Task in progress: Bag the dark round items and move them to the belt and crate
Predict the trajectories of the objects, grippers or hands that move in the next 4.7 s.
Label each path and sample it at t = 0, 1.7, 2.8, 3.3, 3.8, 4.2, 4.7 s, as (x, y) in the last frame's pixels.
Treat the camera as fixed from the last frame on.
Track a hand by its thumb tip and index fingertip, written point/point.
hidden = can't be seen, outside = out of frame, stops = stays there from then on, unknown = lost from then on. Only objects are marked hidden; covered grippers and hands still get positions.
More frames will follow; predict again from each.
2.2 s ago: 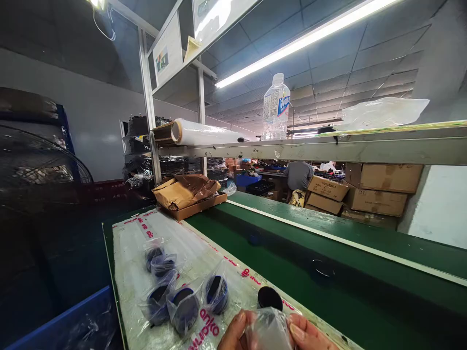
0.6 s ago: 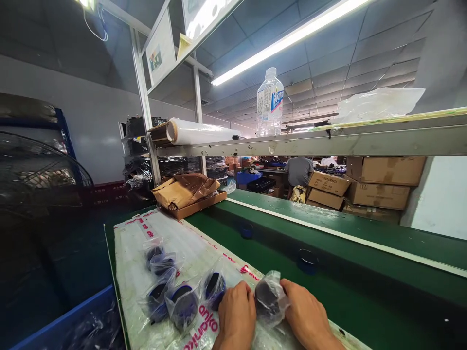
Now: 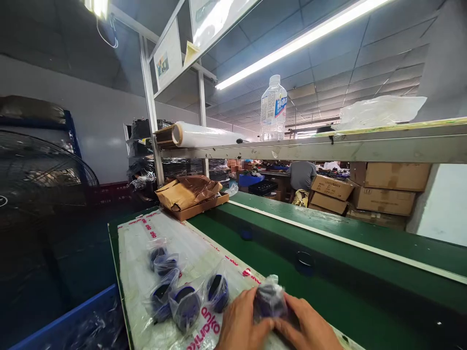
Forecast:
dark round cap: (269, 301) (272, 294) (255, 315) (200, 257) (201, 262) hidden hidden
small clear plastic bag: (270, 297) (275, 299) (256, 316) (201, 253) (202, 262) hidden hidden
dark round cap: (304, 261) (304, 261) (304, 261) (304, 261) (304, 261) (304, 261) (287, 238)
dark round cap: hidden hidden hidden (387, 299) (387, 299) (387, 299) (344, 283)
left hand: (267, 321)/(264, 290) (264, 297)/(267, 296) outside/(261, 306) (214, 252)/(206, 243) unknown
right hand: (279, 315)/(273, 295) (289, 306)/(290, 280) (260, 294)/(260, 291) unknown

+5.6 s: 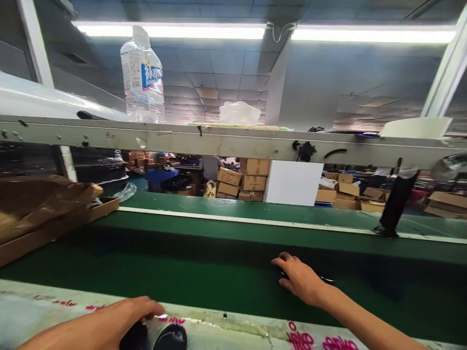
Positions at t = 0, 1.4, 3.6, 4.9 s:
dark round cap: (134, 337) (140, 323) hidden hidden
dark round cap: (286, 271) (212, 336) hidden hidden
dark round cap: (326, 280) (293, 276) outside hidden
right hand: (289, 282)/(276, 264) (290, 295)/(280, 264) outside unknown

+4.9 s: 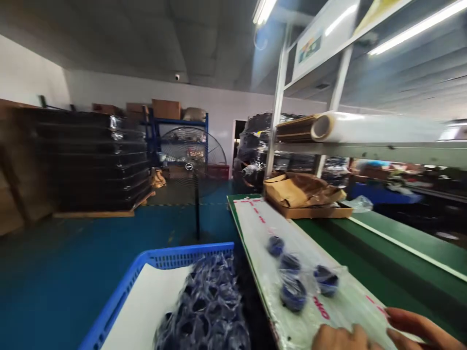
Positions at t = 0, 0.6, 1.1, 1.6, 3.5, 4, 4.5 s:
bagged dark round cap: (290, 264) (290, 264) (290, 264) (290, 264) (288, 276) (164, 288) hidden
left hand: outside/(368, 349) (287, 328)/(287, 292) (182, 268)/(178, 263) (189, 258)/(184, 256) (301, 290)/(282, 264) (169, 289)/(164, 285) (172, 290)/(166, 293)

